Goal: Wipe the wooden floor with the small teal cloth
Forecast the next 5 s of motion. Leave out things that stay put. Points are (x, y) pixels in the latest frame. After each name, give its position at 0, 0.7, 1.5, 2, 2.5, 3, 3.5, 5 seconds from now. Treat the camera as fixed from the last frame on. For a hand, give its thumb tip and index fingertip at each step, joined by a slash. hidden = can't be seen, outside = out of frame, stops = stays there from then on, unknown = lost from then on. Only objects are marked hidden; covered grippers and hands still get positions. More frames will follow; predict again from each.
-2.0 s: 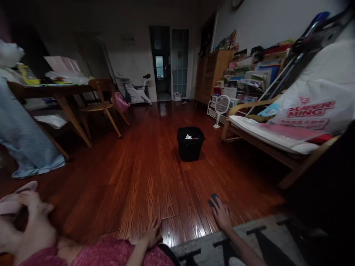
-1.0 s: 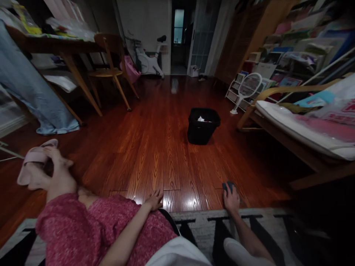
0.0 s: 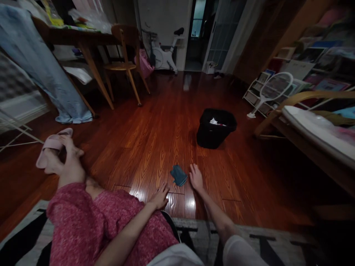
small teal cloth: (179, 175) (177, 174) (193, 187) (134, 173) (193, 190) (137, 173) (191, 191) (153, 166)
left hand: (166, 201)/(170, 189) (181, 181)/(181, 172) (198, 200)/(199, 189) (143, 175)/(141, 169) (194, 203)/(198, 193) (145, 175)/(143, 169) (193, 207)/(197, 196) (158, 174)/(159, 168)
right hand: (191, 174)/(191, 166) (212, 180)/(216, 173) (212, 180)/(217, 173) (210, 181)/(216, 175) stops

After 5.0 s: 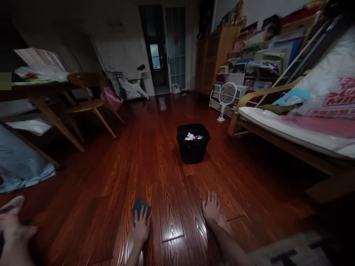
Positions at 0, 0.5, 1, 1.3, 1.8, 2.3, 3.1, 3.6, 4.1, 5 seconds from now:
small teal cloth: (140, 209) (150, 217) (154, 210) (121, 232) (185, 231) (146, 217) (146, 220) (184, 242) (167, 212) (166, 227)
left hand: (148, 219)/(147, 209) (163, 233)/(158, 219) (159, 223)/(159, 212) (135, 230)/(129, 223) (194, 256)/(194, 236) (154, 237)/(153, 216) (149, 248)/(142, 228) (156, 258)/(154, 242) (156, 264)/(154, 242) (155, 264)/(153, 244)
right hand: (206, 201)/(210, 192) (206, 201)/(210, 192) (206, 201)/(210, 192) (206, 201)/(210, 192) (206, 201)/(210, 192) (207, 200)/(210, 192) (147, 236)/(142, 224) (183, 263)/(178, 246) (160, 225)/(160, 211) (163, 243)/(158, 230)

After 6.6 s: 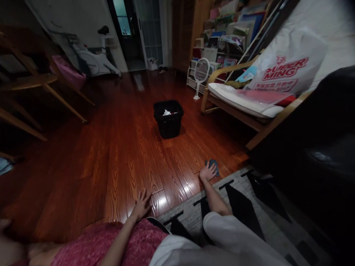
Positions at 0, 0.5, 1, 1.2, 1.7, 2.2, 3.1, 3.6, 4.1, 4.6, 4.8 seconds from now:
small teal cloth: (212, 167) (225, 165) (228, 153) (214, 144) (172, 145) (174, 163) (153, 186) (193, 179) (151, 184) (188, 178) (159, 190)
left hand: (149, 206)/(150, 192) (164, 200)/(156, 181) unknown
right hand: (204, 168)/(207, 161) (220, 166)/(222, 161) (222, 151)/(227, 150) (208, 144)/(212, 141) (168, 150)/(168, 145) (175, 168)/(171, 163) (154, 195)/(150, 187) (185, 183)/(187, 174) (152, 191)/(147, 185) (181, 183)/(183, 175) (156, 200)/(153, 191)

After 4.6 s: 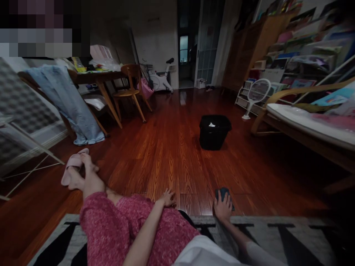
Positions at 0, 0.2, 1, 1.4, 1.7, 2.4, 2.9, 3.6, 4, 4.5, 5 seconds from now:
small teal cloth: (224, 197) (191, 195) (218, 196) (181, 192) (221, 186) (182, 188) (219, 193) (210, 183) (221, 197) (179, 185) (193, 196)
right hand: (215, 199)/(219, 192) (187, 203)/(185, 193) (211, 200)/(213, 191) (182, 201)/(178, 193) (217, 191)/(217, 184) (183, 196)/(179, 189) (212, 198)/(214, 189) (209, 190)/(207, 183) (213, 201)/(216, 192) (179, 193)/(175, 185) (191, 205)/(187, 196)

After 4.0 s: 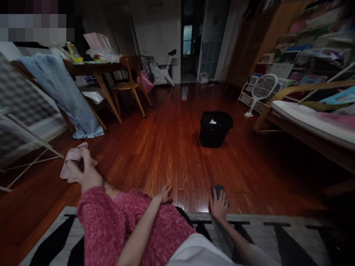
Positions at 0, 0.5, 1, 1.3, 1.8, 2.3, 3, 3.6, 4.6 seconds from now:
small teal cloth: (219, 194) (178, 181) (191, 193) (185, 172) (231, 185) (184, 187) (222, 191) (197, 178) (189, 180)
right hand: (210, 197)/(214, 189) (177, 189)/(173, 181) (188, 201)/(185, 192) (184, 180)/(182, 173) (226, 189)/(229, 183) (181, 195)/(179, 186) (213, 193)/(217, 186) (195, 184)/(193, 177) (189, 187)/(186, 180)

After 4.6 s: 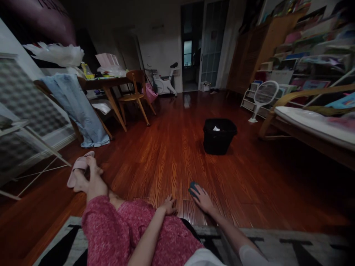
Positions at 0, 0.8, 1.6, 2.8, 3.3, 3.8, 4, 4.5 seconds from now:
small teal cloth: (194, 189) (187, 202) (232, 203) (221, 202) (198, 198) (245, 207) (209, 197) (207, 202)
right hand: (195, 197)/(191, 190) (184, 212)/(182, 202) (224, 206)/(227, 199) (214, 207)/(216, 198) (200, 209)/(195, 199) (234, 205)/(240, 199) (204, 204)/(204, 195) (210, 214)/(204, 204)

